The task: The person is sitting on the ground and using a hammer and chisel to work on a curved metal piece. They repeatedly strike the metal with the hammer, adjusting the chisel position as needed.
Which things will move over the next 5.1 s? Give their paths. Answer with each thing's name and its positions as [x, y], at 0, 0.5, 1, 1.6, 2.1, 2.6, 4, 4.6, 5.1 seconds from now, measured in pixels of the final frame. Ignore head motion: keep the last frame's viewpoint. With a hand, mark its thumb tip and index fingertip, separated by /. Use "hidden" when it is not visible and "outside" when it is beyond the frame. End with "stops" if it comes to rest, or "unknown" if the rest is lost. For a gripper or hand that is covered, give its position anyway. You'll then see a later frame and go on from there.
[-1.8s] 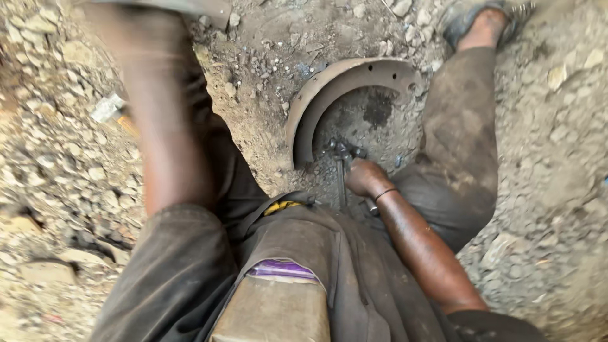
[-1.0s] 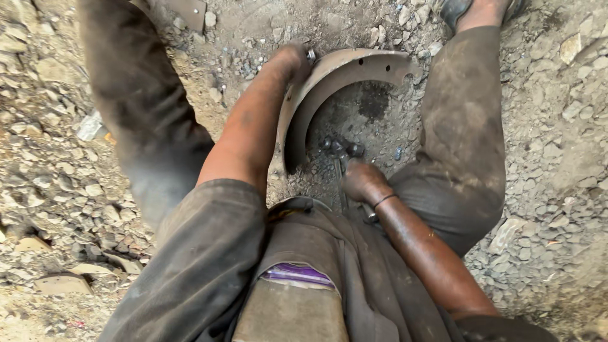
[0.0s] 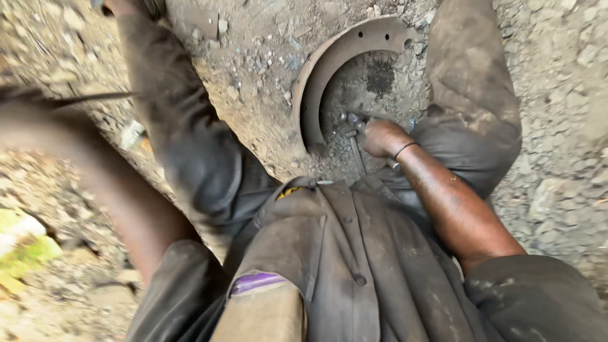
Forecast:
curved metal brake shoe: [328, 57] [328, 57] [340, 49] [332, 52] [341, 52] [331, 58] [248, 74] [243, 66] [278, 39]
ball-peen hammer with metal handle: [371, 133] [380, 101] [382, 110] stops
thin steel punch rod: [317, 51] [358, 91] [409, 69] [397, 97] stops
right hand: [373, 142]/[373, 140] [371, 120]/[368, 104] [397, 84]/[397, 86] [339, 130]/[348, 124] [334, 137]/[342, 123] [339, 148]/[341, 138] [310, 147]/[314, 147] [317, 97]/[329, 98] [369, 31]/[370, 34]

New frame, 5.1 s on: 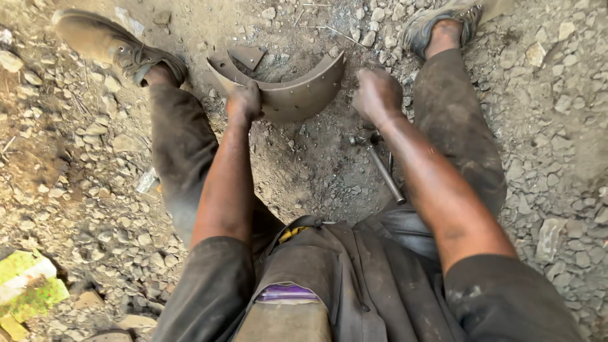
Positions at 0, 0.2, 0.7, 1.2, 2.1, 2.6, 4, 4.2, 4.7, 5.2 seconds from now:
curved metal brake shoe: [283, 98] [283, 101] [286, 104] [288, 121] [279, 127] stops
ball-peen hammer with metal handle: [376, 160] [376, 160] [376, 160] [376, 160] [380, 153] [423, 135] [478, 282] [370, 185] [364, 182] [404, 222]
steel chisel with flat square head: hidden [360, 131] [358, 134] [363, 132] [344, 165] [326, 147] [320, 139] stops
left hand: [253, 79]/[255, 99] [258, 86]/[247, 104] [270, 111]/[258, 113] [287, 134]/[277, 127] [345, 174]/[345, 163] [342, 162]/[343, 149] [332, 155]/[335, 136] [340, 164]/[341, 145] [336, 162]/[336, 142] [332, 155]/[333, 138]
right hand: [362, 90]/[363, 92] [367, 116]/[369, 114] [369, 122]/[369, 122] [372, 123]/[376, 119] [366, 158]/[373, 161] [394, 152]/[397, 161] [407, 215]/[399, 202] [354, 189]/[360, 185] [356, 189]/[358, 188] [369, 202]/[371, 197]

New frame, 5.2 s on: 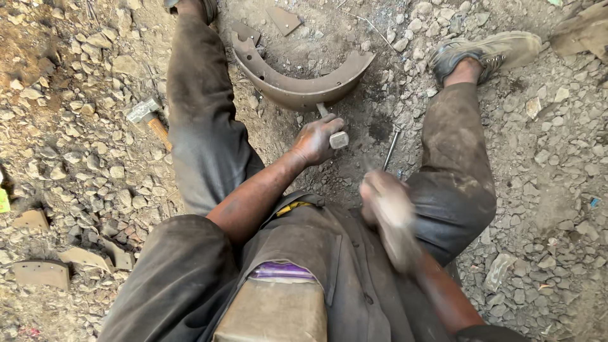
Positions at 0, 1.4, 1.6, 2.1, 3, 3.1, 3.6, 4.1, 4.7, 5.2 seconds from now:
ball-peen hammer with metal handle: [391, 214] [378, 166] [376, 166] [499, 220] [351, 166] [358, 163] [341, 162] [349, 159] [330, 161] [308, 162]
steel chisel with flat square head: [330, 123] [313, 129] [312, 121] [314, 116] [309, 127] [311, 126] [293, 124] [241, 103] [235, 89] [234, 88]
left hand: [336, 140]/[342, 124] [321, 151]/[326, 143] [322, 134]/[323, 126] [323, 125]/[325, 117] [325, 143]/[324, 132] [324, 143]/[325, 130] [308, 125]/[310, 117] [262, 109]/[262, 101] [244, 99]/[240, 91] [240, 95]/[236, 86]
right hand: [362, 190]/[364, 186] [361, 173]/[364, 174] [359, 175]/[363, 175] [466, 223]/[472, 205] [344, 169]/[349, 173] [348, 167]/[353, 171] [337, 173]/[350, 186] [342, 170]/[347, 171] [327, 172]/[332, 167] [307, 174]/[312, 171]

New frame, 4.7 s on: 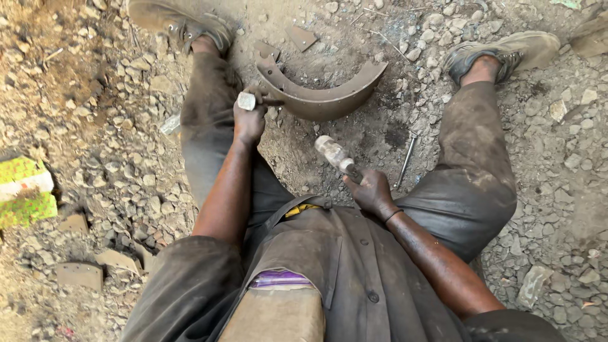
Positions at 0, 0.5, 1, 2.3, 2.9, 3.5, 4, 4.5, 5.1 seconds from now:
ball-peen hammer with metal handle: [347, 166] [325, 166] [192, 172] [187, 180] [209, 173] [360, 150] [464, 170] [452, 163] [449, 158]
steel chisel with flat square head: [257, 101] [255, 101] [256, 104] [255, 106] [256, 106] [296, 137] [399, 131] [399, 101] [399, 96]
left hand: [265, 110]/[261, 102] [261, 107]/[257, 98] [265, 108]/[261, 100] [266, 107]/[260, 100] [264, 107]/[259, 100] [305, 140]/[304, 131] [412, 153]/[418, 144] [421, 115]/[421, 112] [419, 109]/[421, 99]
right hand: [344, 177]/[348, 173] [324, 178]/[329, 175] [235, 170]/[236, 150] [231, 192]/[240, 169] [239, 184]/[256, 167] [359, 162]/[364, 176] [451, 170]/[450, 174] [439, 171]/[438, 175] [434, 172]/[432, 172]

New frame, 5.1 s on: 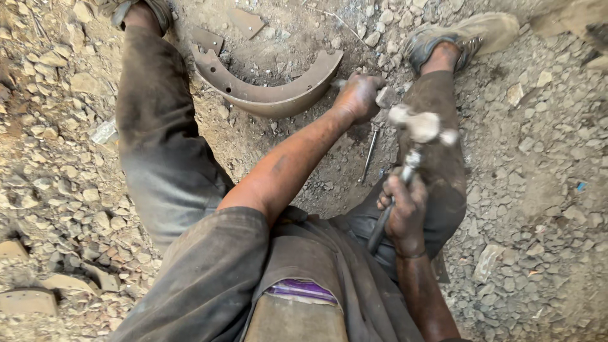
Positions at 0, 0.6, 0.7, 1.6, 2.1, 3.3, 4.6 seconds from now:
ball-peen hammer with metal handle: [411, 163] [475, 166] [390, 148] [424, 137] [447, 129] [361, 132] [333, 134]
steel chisel with flat square head: [361, 90] [363, 83] [355, 85] [360, 61] [355, 71] [330, 102] [301, 166]
left hand: [382, 105]/[384, 92] [366, 95]/[382, 76] [367, 97]/[378, 84] [379, 68]/[383, 61] [379, 80]/[379, 71] [358, 106]/[359, 92] [287, 143]/[294, 134]
right hand: [397, 179]/[395, 179] [420, 151]/[421, 166] [376, 148]/[376, 166] [530, 190]/[511, 187] [415, 145]/[410, 159] [345, 138]/[350, 154] [354, 121]/[353, 122]

